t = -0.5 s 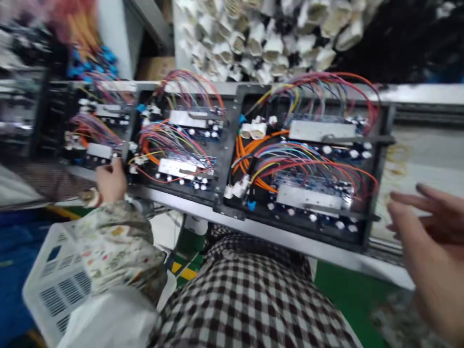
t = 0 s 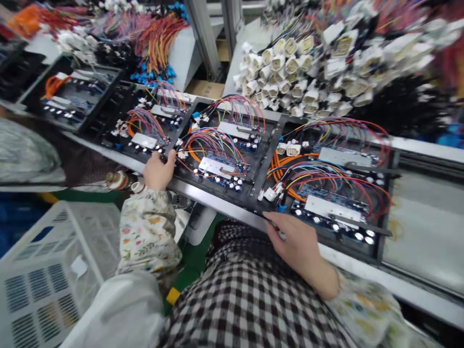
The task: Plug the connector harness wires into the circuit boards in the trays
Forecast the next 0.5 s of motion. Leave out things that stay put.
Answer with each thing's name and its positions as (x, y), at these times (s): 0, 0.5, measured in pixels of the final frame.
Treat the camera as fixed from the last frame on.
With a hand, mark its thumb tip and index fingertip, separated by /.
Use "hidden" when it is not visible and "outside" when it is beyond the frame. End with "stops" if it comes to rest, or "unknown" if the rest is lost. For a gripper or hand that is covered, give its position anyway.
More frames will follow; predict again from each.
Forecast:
black tray with two wired circuit boards: (330, 186) (401, 209)
right hand: (269, 222)/(263, 216) (276, 221)/(275, 215)

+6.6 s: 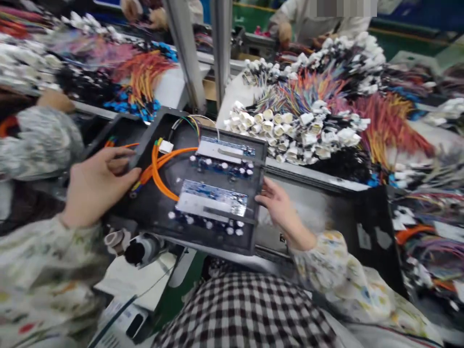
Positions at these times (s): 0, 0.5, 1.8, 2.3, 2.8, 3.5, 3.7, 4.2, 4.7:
black tray with two circuit boards and orange wires: (199, 184) (269, 211) (290, 220) (291, 212) stops
multicolored wire harness with white connector: hidden hidden hidden hidden (317, 185) (293, 181) (290, 174) (273, 166) (272, 171)
left hand: (144, 170)/(137, 153) (230, 200)/(227, 194) (360, 113)/(358, 105) unknown
right hand: (255, 197)/(254, 177) (310, 218)/(308, 209) (332, 224)/(332, 212) (452, 204)/outside (350, 227)/(336, 233) (314, 196)/(308, 197) (316, 198)/(312, 201) (339, 195)/(340, 197) (330, 196)/(333, 199)

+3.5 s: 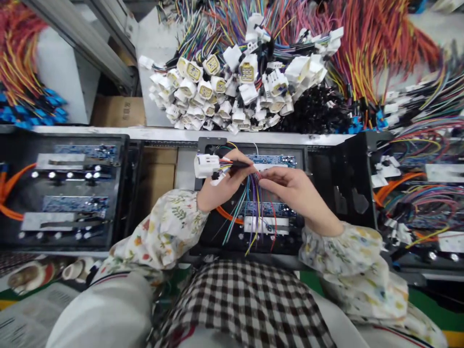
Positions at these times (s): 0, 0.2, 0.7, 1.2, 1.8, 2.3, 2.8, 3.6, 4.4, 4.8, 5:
multicolored wire harness with white connector: (233, 165) (229, 156) (217, 146) (219, 152) (219, 148) (221, 148) (225, 145) (224, 138) (225, 143) stops
left hand: (254, 165)/(251, 168) (248, 159)/(247, 163) (237, 141)/(234, 147) (236, 146)/(231, 153) (233, 144)/(233, 155) (233, 144)/(230, 150) (231, 148)/(233, 149) (235, 142)/(236, 149) (237, 144)/(236, 152) (236, 142)/(235, 145) (237, 146)/(236, 146)
right hand: (260, 180)/(258, 180) (264, 181)/(263, 185) (306, 161)/(308, 162) (297, 164)/(301, 165) (253, 153)/(254, 155) (253, 153)/(254, 152) (252, 154)/(250, 155) (263, 168)/(263, 168) (266, 154)/(269, 154) (289, 156)/(287, 157) (286, 153)/(287, 153)

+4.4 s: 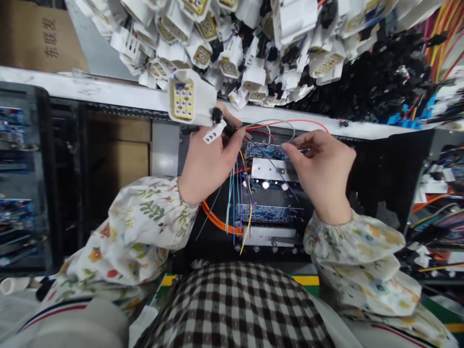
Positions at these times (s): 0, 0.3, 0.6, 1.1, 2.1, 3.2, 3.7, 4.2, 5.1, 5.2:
left hand: (245, 129)/(242, 141) (245, 126)/(243, 131) (245, 133)/(245, 134) (249, 131)/(248, 135) (249, 126)/(242, 130) (246, 136)/(241, 140) (243, 132)/(238, 127) (245, 137)/(243, 144) (238, 135)/(242, 138) (237, 133)/(241, 144)
right hand: (283, 148)/(287, 148) (317, 155)/(313, 156) (309, 147)/(311, 147) (309, 150)/(309, 151) (318, 156)/(316, 156) (293, 151)/(295, 151) (325, 147)/(323, 149) (309, 147)/(308, 148) (272, 144)/(275, 146) (273, 140)/(276, 143)

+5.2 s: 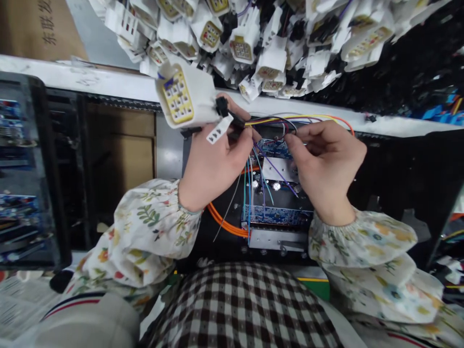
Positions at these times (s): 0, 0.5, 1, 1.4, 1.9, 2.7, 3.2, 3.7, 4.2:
multicolored wire harness with white connector: (232, 118) (230, 126) (229, 125) (222, 125) (218, 127) (227, 110) (224, 116) (234, 110) (225, 111)
left hand: (248, 129)/(252, 141) (250, 136)/(254, 143) (251, 134)/(250, 138) (245, 133)/(242, 135) (248, 134)/(245, 139) (249, 129)/(249, 135) (243, 128)/(247, 135) (247, 130)/(250, 124) (249, 130)/(250, 130)
right hand: (288, 138)/(291, 140) (277, 141)/(279, 142) (277, 141)/(280, 143) (282, 146)/(277, 144) (266, 145)/(264, 145) (298, 144)/(300, 144) (299, 152)/(298, 149) (295, 152)/(297, 155) (276, 150)/(278, 154)

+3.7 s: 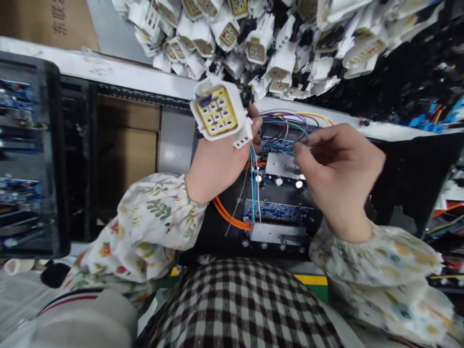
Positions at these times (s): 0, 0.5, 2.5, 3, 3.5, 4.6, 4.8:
multicolored wire harness with white connector: (246, 104) (236, 107) (246, 108) (242, 109) (239, 107) (242, 110) (241, 111)
right hand: (300, 147)/(302, 150) (281, 146)/(283, 150) (309, 144)/(311, 145) (306, 148)/(308, 150) (304, 147)/(308, 150) (331, 145)/(333, 146) (331, 145)/(332, 148)

